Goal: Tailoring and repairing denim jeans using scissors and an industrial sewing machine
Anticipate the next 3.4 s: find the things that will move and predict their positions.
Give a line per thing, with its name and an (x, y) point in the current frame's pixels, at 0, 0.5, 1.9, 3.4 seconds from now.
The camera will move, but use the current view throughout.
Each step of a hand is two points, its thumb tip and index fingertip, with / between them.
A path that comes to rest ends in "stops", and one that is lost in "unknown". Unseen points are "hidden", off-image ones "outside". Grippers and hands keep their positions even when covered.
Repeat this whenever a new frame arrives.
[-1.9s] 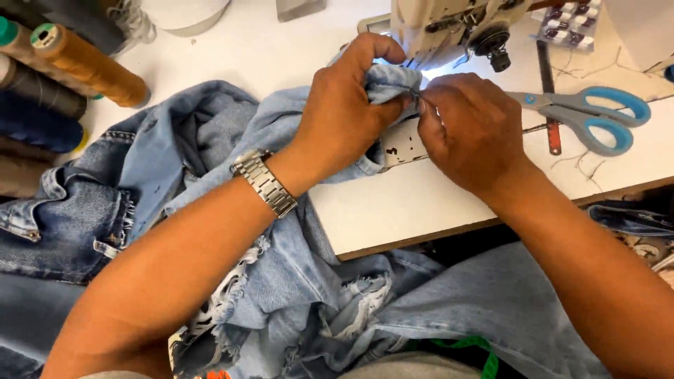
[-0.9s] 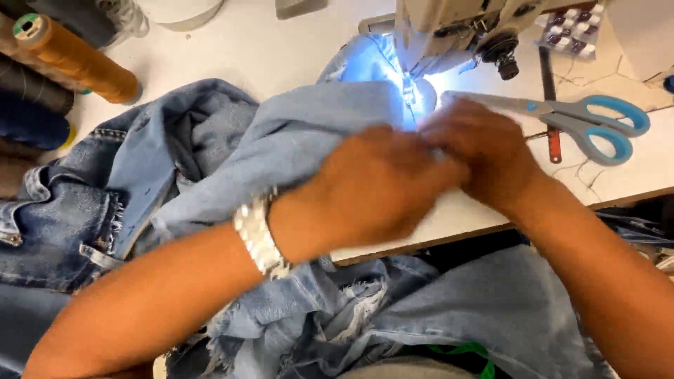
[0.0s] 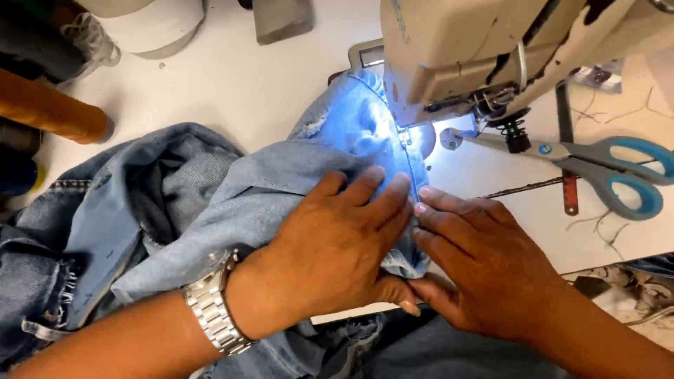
light blue distressed denim jeans: (247, 211) (242, 204) (239, 189) (237, 184)
left hand: (426, 307)/(408, 201) (420, 298)/(408, 189) (415, 262)/(394, 155) (411, 252)/(397, 158)
right hand: (411, 278)/(415, 235) (408, 276)/(417, 228) (405, 250)/(415, 194) (406, 231)/(414, 191)

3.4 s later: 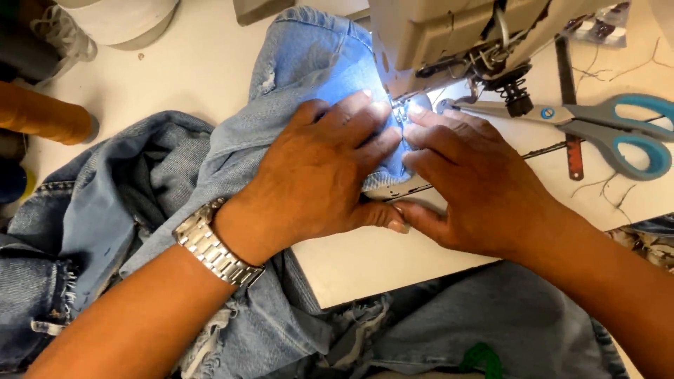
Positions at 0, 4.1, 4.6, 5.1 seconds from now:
light blue distressed denim jeans: (226, 174) (228, 283) (243, 290) (258, 320)
left hand: (409, 230)/(390, 135) (377, 174)/(358, 135) (387, 166)/(370, 139) (382, 204)/(365, 190)

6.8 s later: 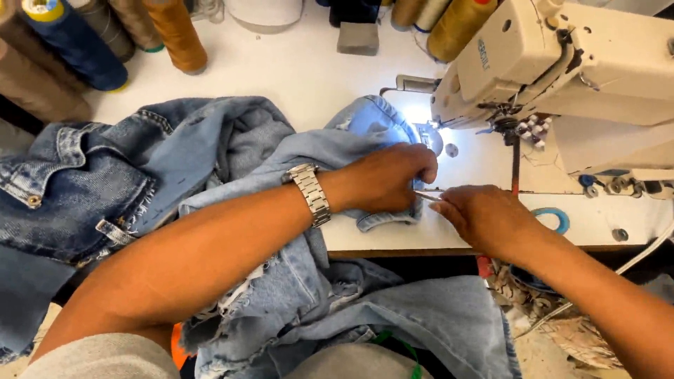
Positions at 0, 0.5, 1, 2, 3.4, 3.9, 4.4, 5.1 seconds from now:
light blue distressed denim jeans: (284, 268) (284, 263) (312, 171) (308, 236) (303, 253) (319, 247) (294, 272) (297, 266)
scissors with blue and grey handles: (490, 211) (505, 237) (465, 227) (511, 249) (519, 221) (504, 243) (482, 309) (434, 229)
left hand: (412, 197)/(426, 181) (406, 196)/(402, 174) (444, 220)/(436, 201) (429, 173)/(426, 172) (441, 180)/(436, 182) (430, 193)/(430, 194) (388, 226)/(379, 225) (372, 207)/(385, 214)
right hand: (439, 204)/(441, 210) (452, 216)/(455, 216) (434, 234)/(439, 208) (479, 222)/(467, 218) (441, 216)/(445, 217) (429, 218)/(432, 232) (478, 259)/(477, 257) (419, 229)/(422, 236)

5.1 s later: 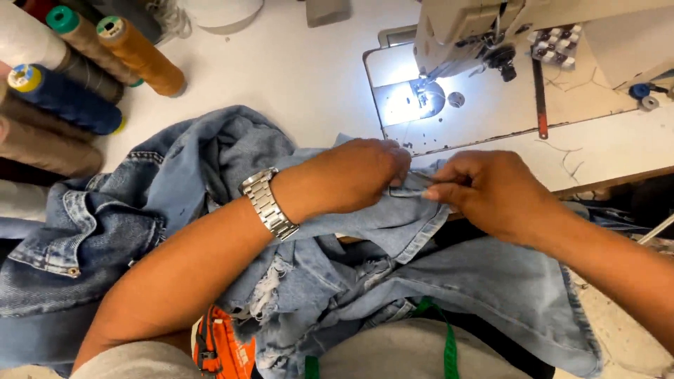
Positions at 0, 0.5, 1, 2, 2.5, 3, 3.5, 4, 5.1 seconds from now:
light blue distressed denim jeans: (311, 258) (311, 257) (325, 249) (336, 222) (349, 198) hidden outside outside outside
scissors with blue and grey handles: (448, 192) (512, 219) (580, 152) (577, 121) (577, 121) (577, 121) (577, 121) (577, 121) hidden
left hand: (375, 183)/(389, 187) (384, 179)/(402, 177) (394, 179)/(415, 126) (462, 19)/outside unknown
right hand: (428, 196)/(434, 202) (428, 204)/(432, 217) (495, 126)/(489, 115) (438, 155)/(469, 186) (511, 185)/(494, 199) unknown

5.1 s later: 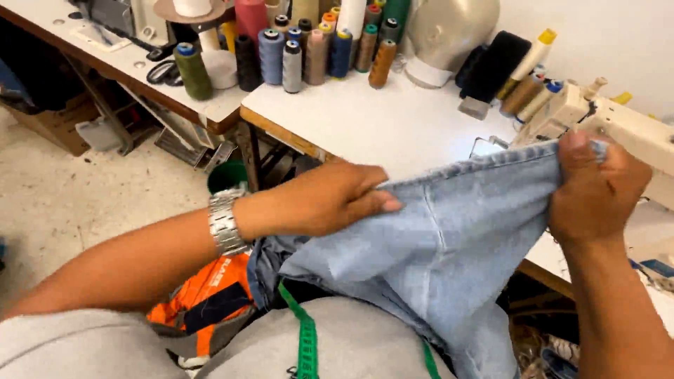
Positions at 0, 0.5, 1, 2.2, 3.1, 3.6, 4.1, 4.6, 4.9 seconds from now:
light blue distressed denim jeans: (442, 242) (424, 248) (409, 246) (396, 267) (396, 271) (392, 275) (398, 274) (451, 247) (442, 258)
scissors with blue and grey handles: hidden hidden hidden (571, 249) (531, 208) (551, 227) (566, 240) (577, 250) (619, 257)
left hand: (395, 201)/(362, 203) (353, 174)/(364, 171) (407, 176)/(410, 199) (419, 203)/(440, 204) (420, 211)/(443, 209) (435, 218)/(463, 225) (441, 215)/(465, 221) (433, 216)/(464, 200) (441, 234)/(472, 203)
right hand: (592, 123)/(588, 172) (544, 135)/(552, 188) unknown

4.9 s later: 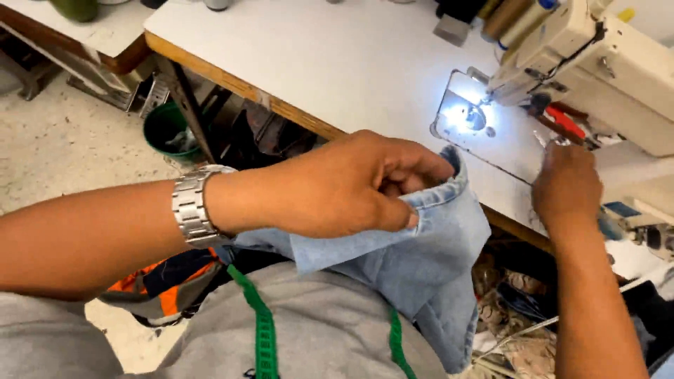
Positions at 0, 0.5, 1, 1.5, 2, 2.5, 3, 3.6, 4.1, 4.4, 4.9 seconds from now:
light blue distressed denim jeans: (416, 253) (398, 290) (398, 303) (398, 307) (407, 309) (381, 262) (364, 237) (346, 235) (375, 234) (377, 238) (332, 273)
scissors with blue and grey handles: (584, 195) (504, 260) (501, 269) (562, 285) (520, 273) (652, 280) (565, 288) (418, 199) (545, 50) (563, 57) (498, 182)
left hand: (416, 225)/(454, 178) (412, 256)/(457, 196) (417, 274)/(477, 217) (414, 277)/(473, 226) (400, 269)/(410, 245) (342, 188)/(324, 187) (313, 175)/(313, 187) (373, 176)/(369, 173) (352, 221)/(333, 227) (331, 244)/(359, 225) (327, 220)/(350, 223)
right hand: (551, 170)/(548, 152) (456, 258)/(470, 249) (468, 270)/(473, 261) (470, 274)/(508, 241) (454, 301)/(487, 273) (490, 295)/(501, 297) (437, 274)/(435, 217) (383, 77)/(366, 104) (484, 18)/(505, 33) (509, 18)/(520, 39) (413, 196)/(415, 194)

